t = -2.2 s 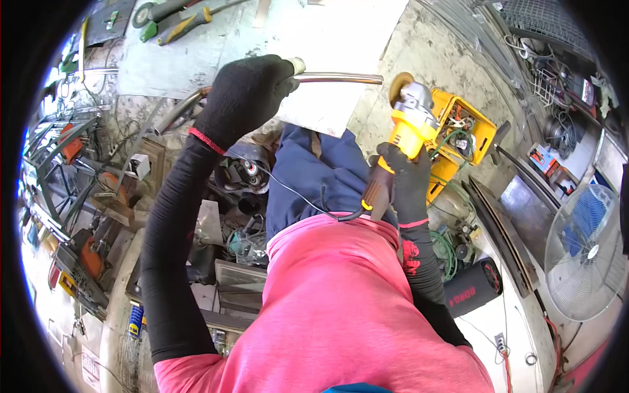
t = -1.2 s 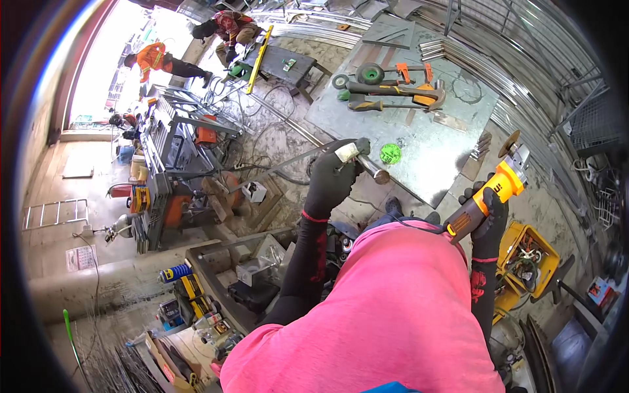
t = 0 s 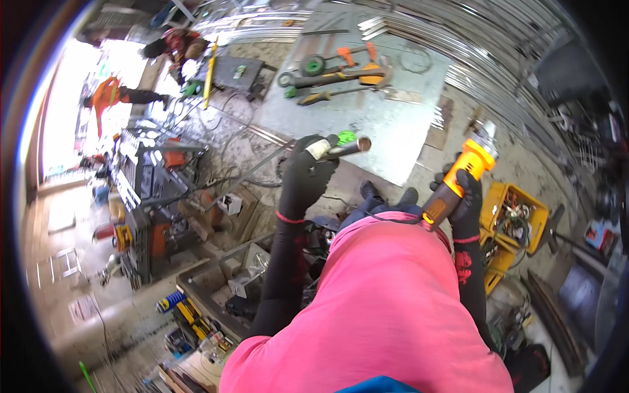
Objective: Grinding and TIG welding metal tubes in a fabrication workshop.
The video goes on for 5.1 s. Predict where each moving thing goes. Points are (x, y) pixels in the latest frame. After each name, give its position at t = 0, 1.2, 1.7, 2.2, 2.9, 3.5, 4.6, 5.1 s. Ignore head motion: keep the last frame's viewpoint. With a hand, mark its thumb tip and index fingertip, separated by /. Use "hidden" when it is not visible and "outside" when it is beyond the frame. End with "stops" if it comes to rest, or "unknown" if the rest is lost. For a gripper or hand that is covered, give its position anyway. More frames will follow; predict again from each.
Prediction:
yellow angle grinder: (465, 173) (447, 206) (456, 207) (446, 208) (446, 207) (445, 204) (441, 196) (451, 200)
L-shaped steel tube: (332, 153) (376, 162) (380, 157) (382, 163) (382, 166) (380, 161) (380, 148) (381, 147)
left hand: (330, 163)/(332, 142) (372, 168)/(378, 157) (404, 164)/(400, 144) (404, 172)/(405, 151) (403, 174)/(407, 153) (407, 163)/(404, 142) (407, 143)/(406, 122) (406, 145)/(407, 119)
right hand: (460, 173)/(455, 158) (448, 202)/(439, 203) (455, 205)/(447, 200) (446, 207)/(437, 203) (445, 207)/(436, 204) (443, 205)/(435, 203) (441, 194)/(430, 193) (452, 196)/(442, 192)

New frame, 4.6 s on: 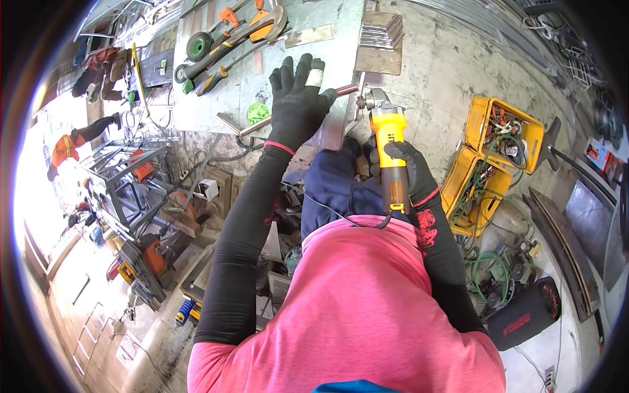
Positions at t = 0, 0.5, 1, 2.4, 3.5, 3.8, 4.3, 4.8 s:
yellow angle grinder: (390, 145) (407, 146) (439, 137) (446, 151) (444, 141) (435, 139) (419, 132) (406, 142)
L-shaped steel tube: (295, 110) (294, 109) (290, 107) (227, 128) (225, 150) (216, 159) (244, 112) (259, 95)
left hand: (329, 91)/(319, 65) (327, 94)/(316, 63) (284, 122)/(275, 96) (219, 162)/(240, 134) (223, 168)/(209, 148) (212, 176)/(194, 157) (242, 119)/(241, 108) (270, 107)/(259, 93)
right hand: (388, 145)/(376, 143) (404, 143)/(393, 137) (436, 138)/(430, 118) (443, 150)/(439, 131) (439, 139)/(433, 119) (435, 138)/(429, 118) (415, 134)/(412, 113) (405, 142)/(405, 117)

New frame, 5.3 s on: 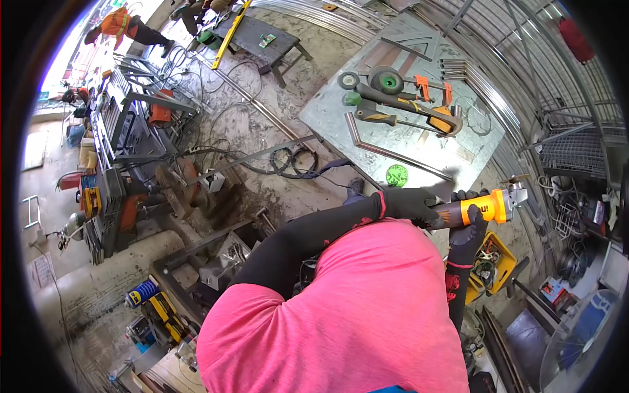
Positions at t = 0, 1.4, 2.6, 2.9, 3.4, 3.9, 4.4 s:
yellow angle grinder: (476, 209) (477, 243) (380, 157) (303, 145) (319, 116) (329, 112) (329, 110)
L-shaped steel tube: (395, 157) (390, 159) (416, 169) (401, 153) (427, 157) (467, 220) (462, 211)
left hand: (437, 224)/(431, 219) (388, 143)/(392, 150) (371, 205)/(380, 187) (317, 167)/(315, 156) (330, 134)/(315, 132) (340, 131)/(321, 127) (338, 127)/(313, 113)
right hand: (476, 209)/(478, 194) (475, 243)/(480, 230) (368, 178)/(369, 159) (378, 159)/(385, 135) (423, 162)/(422, 151) (478, 229)/(480, 225) (472, 221)/(473, 209)

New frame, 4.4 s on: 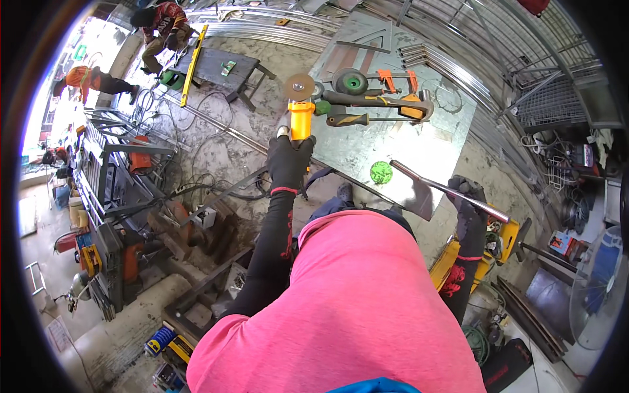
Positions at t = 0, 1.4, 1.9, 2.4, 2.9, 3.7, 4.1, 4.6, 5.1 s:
L-shaped steel tube: (452, 192) (454, 195) (473, 219) (497, 215) (493, 207) (488, 212) (487, 210) (506, 212) (502, 213)
small brown sandpaper strip: hidden hidden hidden hidden (413, 169) (428, 184) (432, 186) (437, 189) (437, 189)
left hand: (313, 140)/(285, 131) (307, 141)/(292, 135) (351, 148)/(341, 128) (407, 148)/(399, 128) (409, 167)/(406, 152) (419, 189)/(426, 177) (438, 188)/(435, 175) (473, 203)/(473, 193) (476, 211)/(472, 208)
right hand: (464, 200)/(463, 187) (471, 196)/(468, 190) (494, 223)/(489, 218) (515, 228)/(510, 222) (515, 216)/(509, 210) (509, 217)/(503, 211) (510, 215)/(504, 208) (492, 204)/(481, 195) (500, 208)/(488, 203)

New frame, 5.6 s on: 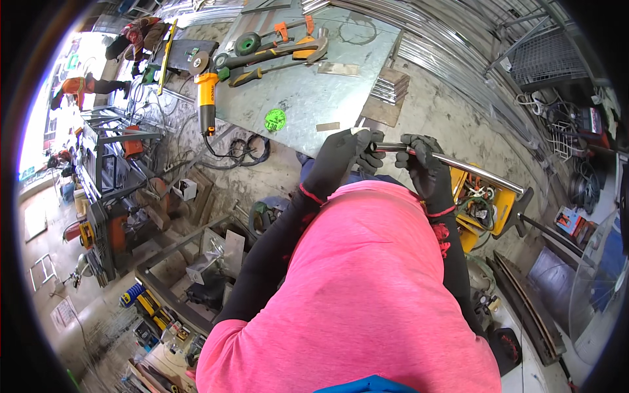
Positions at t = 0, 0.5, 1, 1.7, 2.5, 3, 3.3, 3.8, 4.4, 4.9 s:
L-shaped steel tube: (439, 157) (433, 157) (461, 161) (485, 173) (474, 174) (462, 159) (463, 165) (454, 167) (452, 169) (444, 129)
small brown sandpaper strip: (327, 126) (327, 126) (327, 126) (329, 126) (303, 137) (298, 141) (298, 140) (299, 134) hidden hidden
left hand: (369, 140)/(377, 138) (383, 161)/(387, 148) (396, 161)/(402, 141) (321, 130)/(314, 116) (290, 134)/(279, 130) (299, 142)/(283, 127) (303, 146)/(283, 135) (296, 139)/(285, 124) (291, 140)/(283, 124) (286, 136)/(286, 124)
right hand: (423, 147)/(412, 138) (421, 144)/(406, 141) (454, 137)/(433, 128) (483, 155)/(473, 147) (466, 156)/(458, 152) (455, 152)/(449, 150) (460, 155)/(452, 152) (445, 158)/(442, 159) (439, 165)/(433, 157) (425, 132)/(413, 129)

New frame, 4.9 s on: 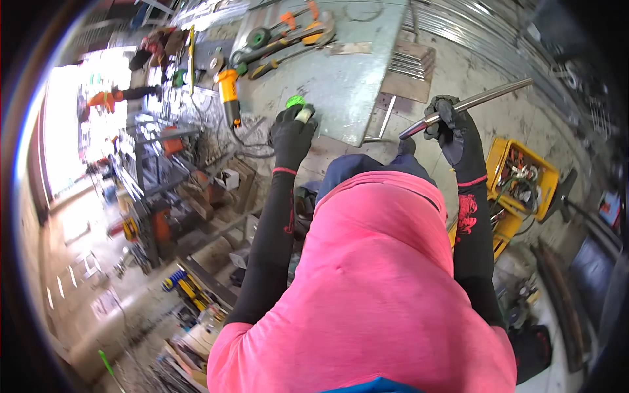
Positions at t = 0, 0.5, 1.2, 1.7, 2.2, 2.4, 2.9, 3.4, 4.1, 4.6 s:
L-shaped steel tube: (470, 102) (359, 69) (318, 76) (302, 84) (301, 90) (303, 88) (302, 89) (303, 91) (312, 86) (306, 90)
left hand: (311, 122)/(309, 110) (317, 142)/(329, 139) (333, 141)/(337, 136) (330, 140)/(334, 134) (331, 138)/(336, 132) stops
right hand: (448, 106)/(436, 104) (337, 82)/(337, 89) (307, 104)/(315, 102) (300, 113)/(311, 109) (300, 118)/(309, 112) (302, 115)/(311, 109) (304, 117)/(313, 109) (303, 115)/(314, 110) (311, 111)/(319, 107) (306, 114)/(313, 109)

